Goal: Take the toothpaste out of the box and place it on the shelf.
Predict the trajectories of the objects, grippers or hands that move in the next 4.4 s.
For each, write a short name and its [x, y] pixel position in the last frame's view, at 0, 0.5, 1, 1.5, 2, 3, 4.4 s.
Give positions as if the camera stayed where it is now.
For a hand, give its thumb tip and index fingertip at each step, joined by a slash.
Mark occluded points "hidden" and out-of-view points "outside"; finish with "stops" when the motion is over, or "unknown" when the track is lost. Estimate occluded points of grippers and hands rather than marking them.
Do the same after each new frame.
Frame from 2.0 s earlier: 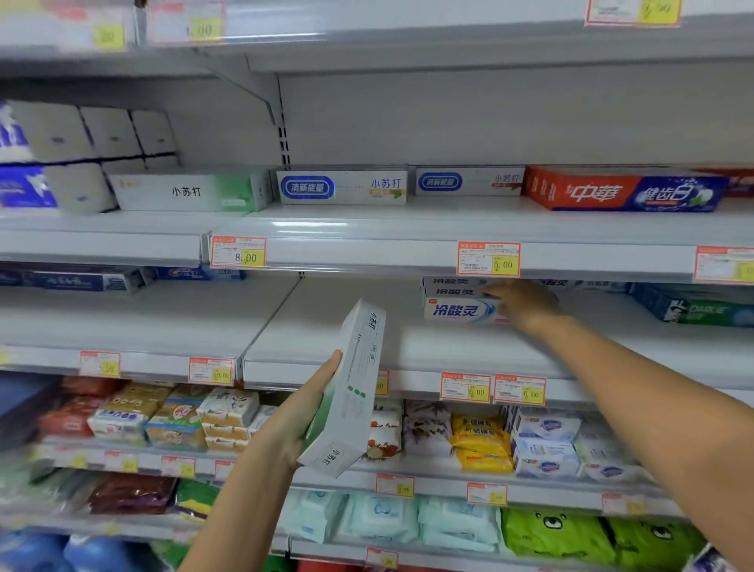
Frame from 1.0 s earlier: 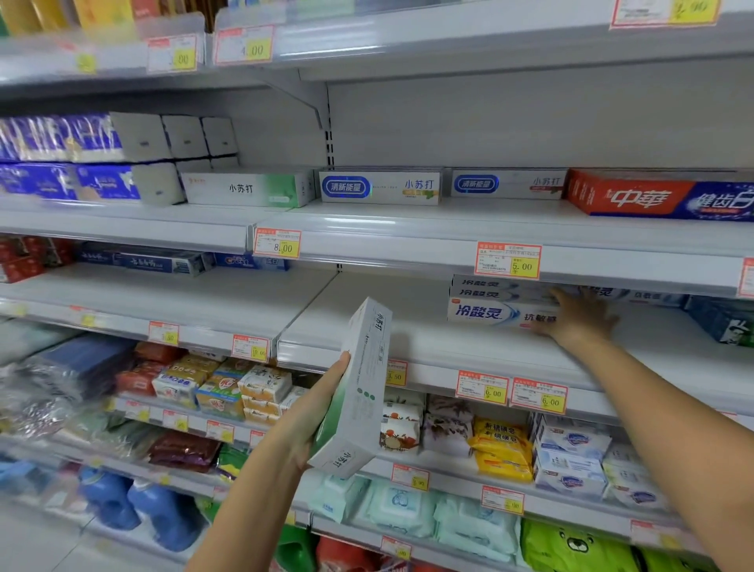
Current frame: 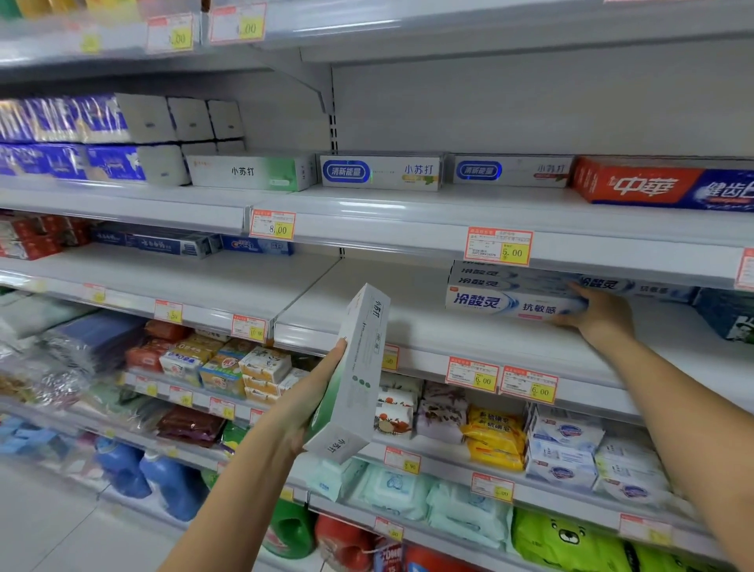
white and green toothpaste box: [352, 373] [279, 321] [175, 152] [242, 176] [228, 174] hidden hidden
left hand: [349, 339]/[372, 372] [288, 331]/[304, 342] [179, 179]/[198, 187] [181, 207]/[174, 179] [182, 212]/[173, 176] [321, 467]/[302, 495] outside
right hand: [551, 318]/[572, 281] [345, 315]/[343, 313] [204, 158]/[215, 126] [268, 184]/[295, 155] [249, 181]/[289, 174] [343, 436]/[363, 442] outside

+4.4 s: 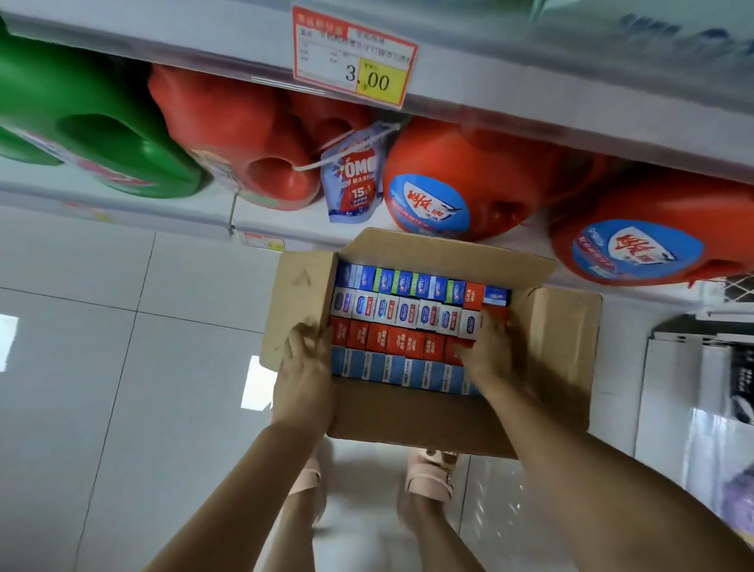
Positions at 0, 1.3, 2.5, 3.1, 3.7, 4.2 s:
Mint Cool toothpaste box: hidden hidden [357, 362] [358, 356] [354, 352] [455, 385]
Mint Cool toothpaste box: hidden hidden hidden hidden [442, 311] [524, 333]
left hand: [337, 369]/[327, 315] [395, 334]/[398, 297] [356, 335]/[382, 345] [351, 331]/[372, 343] [351, 332]/[373, 343] [421, 357]/[470, 361]
right hand: [455, 345]/[475, 309] [442, 328]/[446, 305] [425, 312]/[438, 322] [418, 317]/[430, 319] [426, 316]/[440, 325] [538, 340]/[550, 340]

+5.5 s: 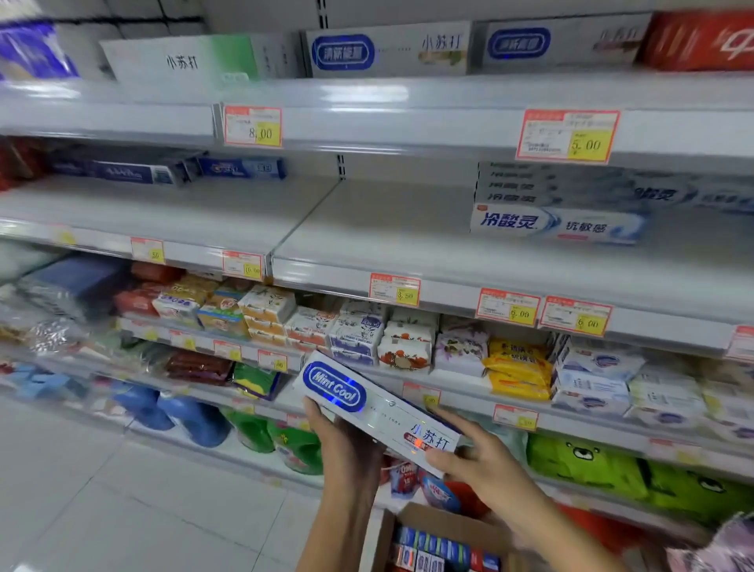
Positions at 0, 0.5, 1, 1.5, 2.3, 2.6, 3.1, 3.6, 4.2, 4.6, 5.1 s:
Mint Cool toothpaste box: [379, 413] [327, 369] [376, 360] [379, 377] [367, 316] [375, 292] [460, 21] outside [596, 16] [592, 16] [587, 16]
Mint Cool toothpaste box: hidden [350, 409] [395, 347] [415, 359] [396, 317] [403, 307] [480, 75] [628, 0] [584, 50] [575, 50] [565, 49]
left hand: [314, 388]/[366, 378] [349, 311]/[361, 328] [366, 408]/[389, 396] [395, 393]/[398, 379] [409, 358]/[367, 288] [380, 358]/[380, 273] [411, 148]/outside [578, 21]/outside [539, 61]/[608, 9] unknown
right hand: [421, 455]/[425, 407] [414, 418]/[395, 292] [399, 395]/[391, 358] [417, 379]/[406, 345] [400, 315]/[390, 296] [447, 239]/[437, 221] outside [726, 65]/[744, 98] outside outside outside

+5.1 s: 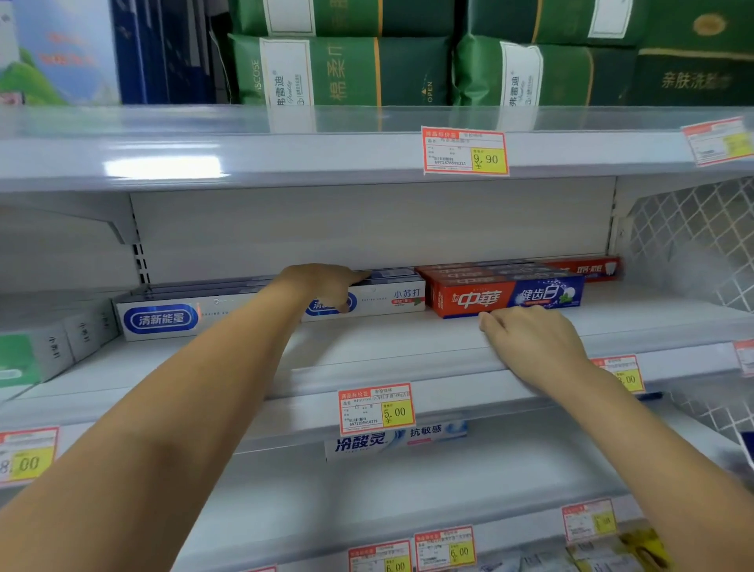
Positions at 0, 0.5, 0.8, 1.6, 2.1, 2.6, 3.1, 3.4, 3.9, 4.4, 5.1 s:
left hand: [345, 312]/[367, 274] [393, 319]/[397, 308] outside outside outside outside outside outside outside outside outside
right hand: [489, 304]/[495, 330] [474, 307]/[485, 326] [402, 481]/[456, 531] outside outside outside outside outside outside outside outside

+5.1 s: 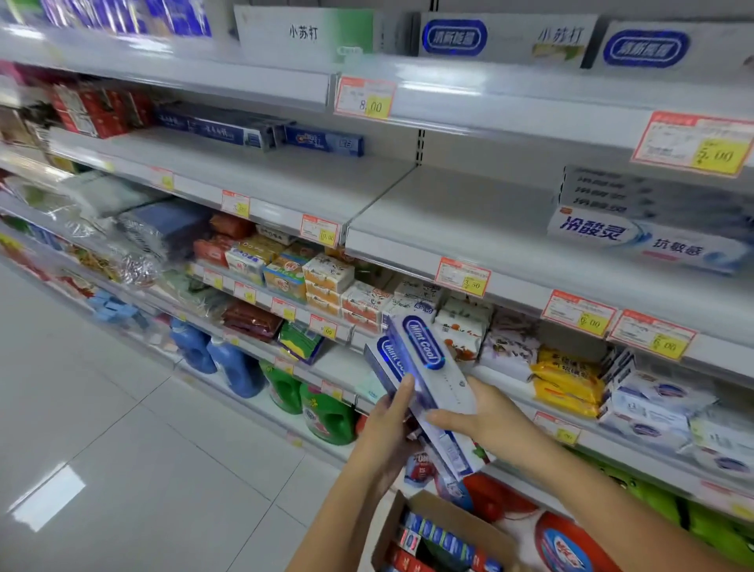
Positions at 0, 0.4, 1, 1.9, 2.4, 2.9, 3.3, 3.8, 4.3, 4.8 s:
pair of Mint Cool toothpaste boxes: [426, 395] [427, 336] [476, 257] [723, 40] outside [747, 50] [732, 60] outside [723, 54] [720, 56]
left hand: [420, 377]/[427, 382] [446, 298]/[452, 317] [480, 300]/[469, 284] [698, 111]/[701, 38] outside [693, 67]/[733, 6] [740, 11]/[705, 28] [693, 14]/[674, 27] outside/[706, 17] [696, 67]/[731, 13]
right hand: [418, 410]/[419, 373] [474, 354]/[448, 266] [479, 277]/[458, 246] [709, 62]/[672, 41] outside outside outside outside outside outside

